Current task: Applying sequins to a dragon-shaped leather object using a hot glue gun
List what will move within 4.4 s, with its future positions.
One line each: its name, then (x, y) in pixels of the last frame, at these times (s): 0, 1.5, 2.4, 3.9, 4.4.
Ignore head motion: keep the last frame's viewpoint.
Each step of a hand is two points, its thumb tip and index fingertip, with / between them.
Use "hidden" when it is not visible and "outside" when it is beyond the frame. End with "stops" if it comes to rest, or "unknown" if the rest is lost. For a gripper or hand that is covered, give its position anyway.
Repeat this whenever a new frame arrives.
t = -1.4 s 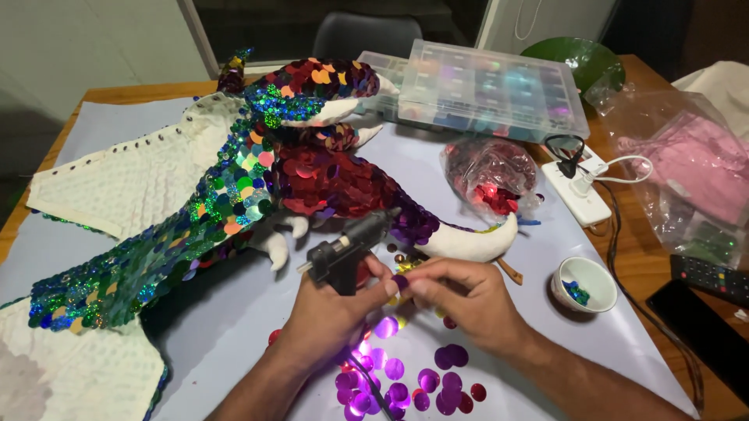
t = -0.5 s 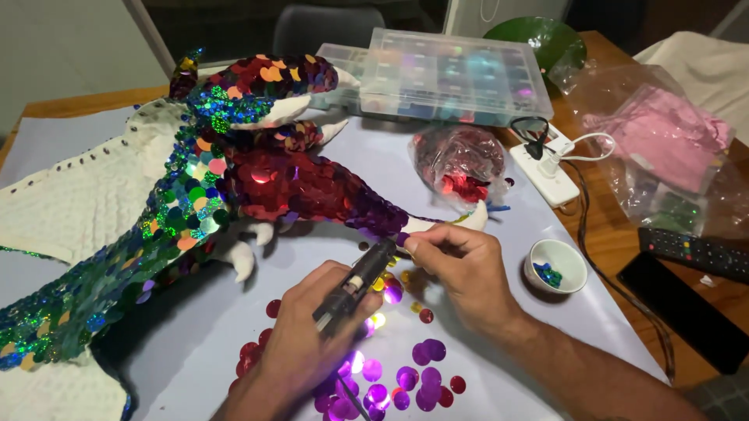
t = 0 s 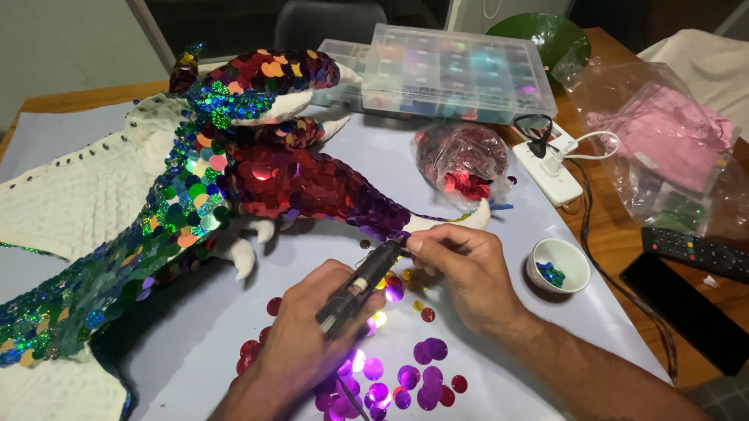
black hot glue gun: (358, 288) (322, 252) stops
left hand: (381, 298)/(364, 304) (343, 261)/(326, 269) stops
right hand: (412, 244)/(408, 245) (377, 251)/(381, 250) (392, 239)/(412, 214) (393, 241)/(406, 211) (388, 242)/(401, 208)

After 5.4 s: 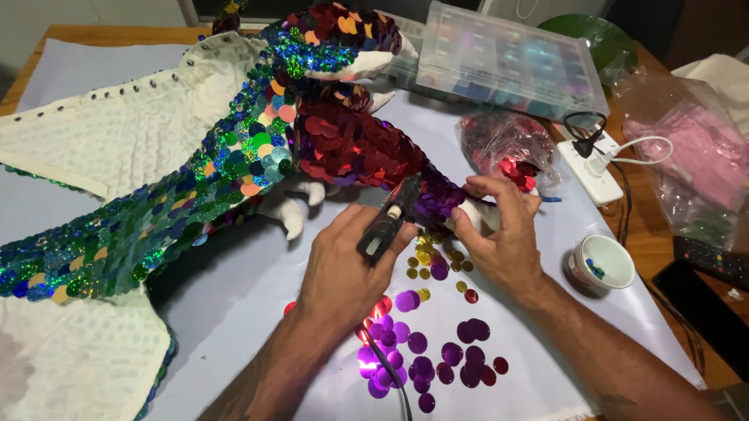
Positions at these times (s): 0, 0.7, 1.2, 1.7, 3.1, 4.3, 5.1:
sequin-covered dragon figure: (252, 144) (252, 144) (235, 142) (226, 136) (247, 142) (251, 137) (251, 137)
left hand: (417, 226)/(391, 235) (416, 225)/(390, 234) (415, 232)/(391, 239) (419, 239)/(407, 240) (422, 230)/(398, 235) (416, 230)/(395, 233) (418, 233)/(401, 236)
right hand: (454, 212)/(469, 178) (440, 230)/(469, 170) (487, 206)/(473, 133) (506, 117)/(472, 35) (443, 229)/(453, 166) (452, 210)/(464, 156) (459, 321)/(456, 320)

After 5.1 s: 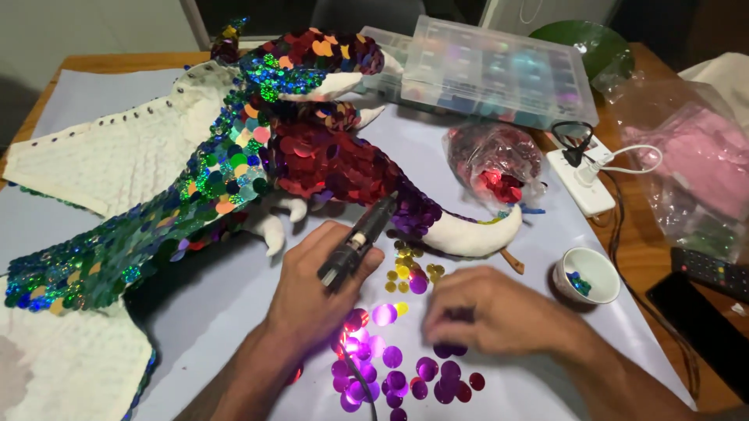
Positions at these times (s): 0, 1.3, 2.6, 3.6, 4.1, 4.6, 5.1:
black hot glue gun: (357, 243) (372, 262) (371, 253) (398, 280) stops
round purple sequin: hidden (413, 310) (417, 292) (445, 240) (442, 244) (443, 243) (473, 207)
left hand: (379, 253)/(368, 255) (413, 303)/(402, 293) (413, 298)/(401, 283) (422, 297)/(408, 288) stops
right hand: (427, 340)/(426, 339) (417, 309)/(421, 296) (420, 296)/(420, 296) (454, 244)/(447, 240) (449, 248)/(444, 242) (452, 249)/(447, 242) (476, 216)/(474, 209)

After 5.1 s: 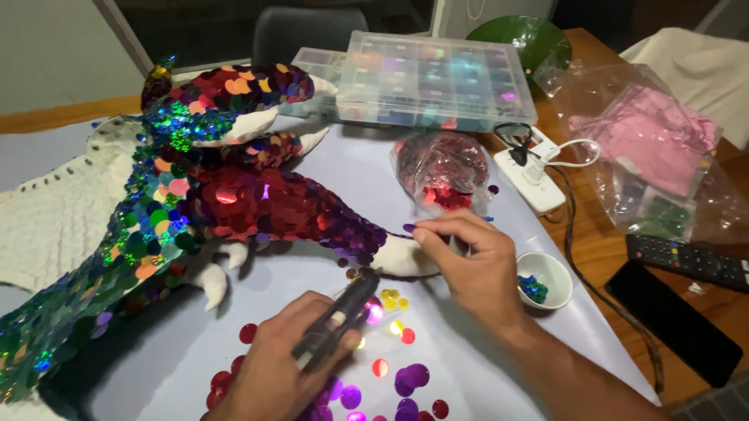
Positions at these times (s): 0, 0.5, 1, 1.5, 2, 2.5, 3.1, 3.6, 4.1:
black hot glue gun: (337, 320) (329, 315) (328, 314) (326, 313) (325, 313) (323, 309) (316, 306) (309, 304) (302, 297)
round purple sequin: (411, 228) (390, 231) (389, 229) (388, 233) (388, 233) (388, 233) hidden hidden hidden
left hand: (360, 336)/(354, 326) (354, 325)/(356, 315) (354, 324)/(354, 317) (353, 324)/(347, 318) (351, 323)/(343, 317) (349, 322)/(339, 321) (340, 320)/(340, 308) (334, 316)/(333, 309) (325, 309)/(319, 308)
right hand: (415, 237)/(412, 229) (397, 232)/(393, 230) (398, 230)/(394, 226) (413, 238)/(396, 232) (403, 250)/(393, 234) (389, 277)/(392, 233) (385, 285)/(390, 237) (382, 282)/(388, 235) outside/(348, 412)

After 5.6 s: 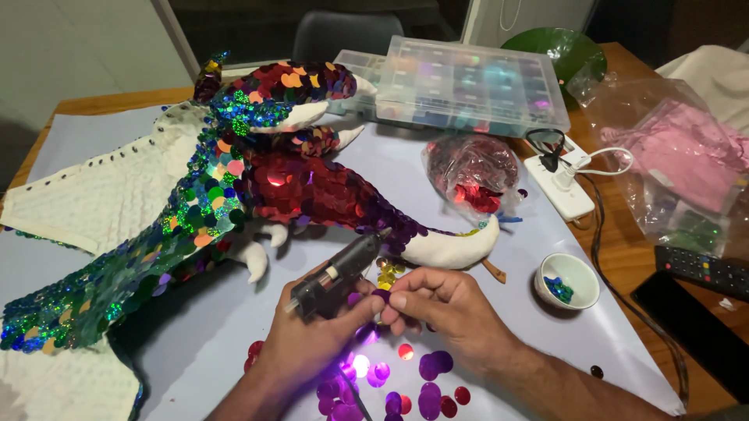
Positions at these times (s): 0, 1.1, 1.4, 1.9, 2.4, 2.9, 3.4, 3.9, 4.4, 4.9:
black hot glue gun: (335, 277) (357, 295) (364, 296) (370, 298) (372, 300) (360, 287) stops
round purple sequin: (382, 297) (415, 263) (423, 254) (421, 259) (421, 258) (429, 232) (419, 233) stops
left hand: (382, 300)/(376, 297) (388, 309)/(384, 300) (386, 308)/(384, 314) (394, 313)/(383, 314) (396, 314)/(382, 314) (382, 302)/(372, 310) (382, 300)/(367, 310) (381, 299)/(370, 307) stops
right hand: (393, 298)/(389, 300) (397, 303)/(395, 299) (430, 260)/(423, 253) (430, 261)/(425, 261) (432, 260)/(426, 261) (437, 237)/(436, 233) (426, 241)/(424, 234) (427, 248)/(421, 237) (443, 246)/(424, 234) (443, 244)/(422, 236)

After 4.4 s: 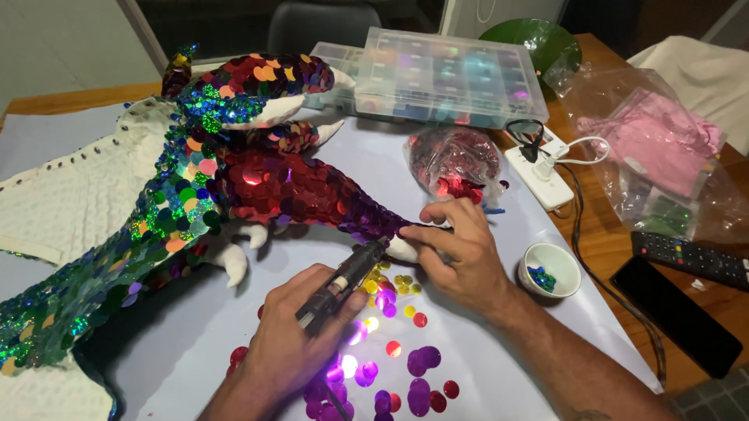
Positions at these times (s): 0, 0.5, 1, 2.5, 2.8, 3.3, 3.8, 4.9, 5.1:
black hot glue gun: (339, 285) (337, 285) (336, 280) (320, 276) (311, 272) (332, 287) (353, 293) (336, 281) (338, 281)
round purple sequin: hidden hidden hidden (371, 291) (368, 294) (388, 263) (402, 248) (415, 228) (407, 228)
left hand: (363, 296)/(352, 305) (361, 298)/(353, 303) (358, 292)/(348, 302) (376, 302)/(364, 294) (365, 291)/(359, 286) (362, 298)/(359, 291) (374, 308)/(366, 308) (361, 292)/(355, 298) (359, 291)/(351, 296)
right hand: (425, 239)/(405, 227) (425, 237)/(403, 230) (424, 243)/(405, 228) (377, 290)/(370, 289) (373, 297)/(370, 293) (398, 271)/(392, 270) (412, 250)/(407, 250) (407, 239)/(413, 239) (397, 240)/(403, 238)

